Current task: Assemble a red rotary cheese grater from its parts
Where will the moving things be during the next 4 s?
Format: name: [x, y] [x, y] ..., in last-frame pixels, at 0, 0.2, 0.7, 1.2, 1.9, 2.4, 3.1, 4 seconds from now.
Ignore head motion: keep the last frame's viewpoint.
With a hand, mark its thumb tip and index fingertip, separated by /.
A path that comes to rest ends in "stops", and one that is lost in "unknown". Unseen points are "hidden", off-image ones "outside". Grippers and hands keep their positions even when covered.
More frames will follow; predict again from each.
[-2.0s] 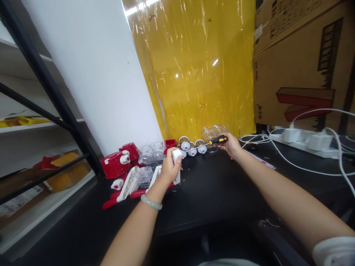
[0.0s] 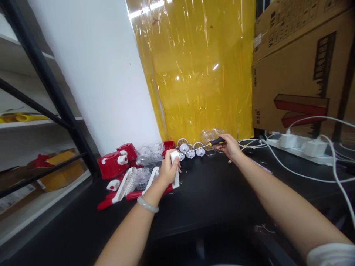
left hand: [178, 157]/[177, 153] [177, 157]/[176, 152] [177, 158]/[176, 152] [178, 160]/[177, 153] [179, 160]/[177, 152] [185, 168]/[182, 156] [178, 156]/[178, 154] [177, 160]/[178, 152]
right hand: [220, 136]/[221, 136] [219, 134]/[220, 137] [219, 134]/[220, 140] [223, 136]/[219, 137] [220, 134]/[221, 140] [221, 135]/[222, 141] [221, 136]/[221, 136] [226, 132]/[222, 136]

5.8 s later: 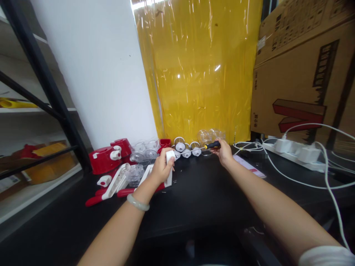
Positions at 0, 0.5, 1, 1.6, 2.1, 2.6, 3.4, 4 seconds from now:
white crank handle with red grip: [169, 172] [170, 171] [174, 165] [172, 176] [170, 175] [170, 173] stops
left hand: [173, 158]/[173, 152] [175, 160]/[174, 152] [180, 166]/[179, 153] [174, 153]/[175, 153] [176, 158]/[177, 154] [168, 155]/[172, 151] stops
right hand: [217, 138]/[216, 141] [218, 135]/[218, 141] [218, 135]/[219, 143] [219, 138]/[217, 139] [218, 133]/[219, 140] [220, 137]/[217, 137] [222, 132]/[219, 139] [218, 137]/[217, 138]

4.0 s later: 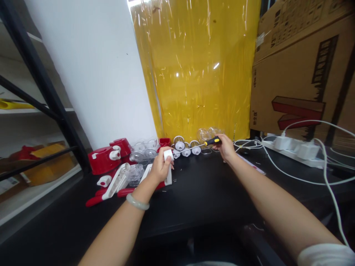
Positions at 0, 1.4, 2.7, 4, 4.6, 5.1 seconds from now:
black and yellow screwdriver: [207, 143] [208, 149] [207, 144] [206, 148] [206, 151] [207, 153]
white crank handle with red grip: [169, 171] [173, 164] [168, 165] [164, 154] [171, 152] [176, 155]
left hand: [170, 156]/[172, 150] [178, 166]/[178, 153] [173, 155]/[173, 148] [171, 152]/[163, 143] [173, 152]/[166, 143] [172, 151]/[167, 143]
right hand: [217, 135]/[216, 136] [212, 141]/[217, 147] [214, 134]/[216, 139] [215, 139]/[215, 143] [210, 143]/[212, 144] [208, 156]/[209, 151]

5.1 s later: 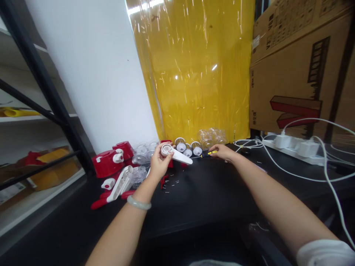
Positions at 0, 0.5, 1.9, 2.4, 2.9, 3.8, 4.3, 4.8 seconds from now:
black and yellow screwdriver: [208, 154] [204, 160] stops
white crank handle with red grip: [177, 156] [178, 156] [186, 155] [185, 153] [185, 151] [196, 146] [193, 150] [195, 153]
left hand: [174, 152]/[169, 144] [172, 152]/[168, 146] [178, 158]/[172, 148] [177, 159]/[174, 150] [183, 156]/[170, 143] [193, 155]/[192, 147] [196, 154]/[198, 151] [194, 159]/[198, 158]
right hand: [209, 157]/[210, 151] [214, 164]/[211, 158] [196, 157]/[194, 151] [196, 153]/[194, 148] [192, 158]/[195, 157] [215, 163]/[209, 160] [217, 162]/[210, 160] [207, 160]/[206, 151]

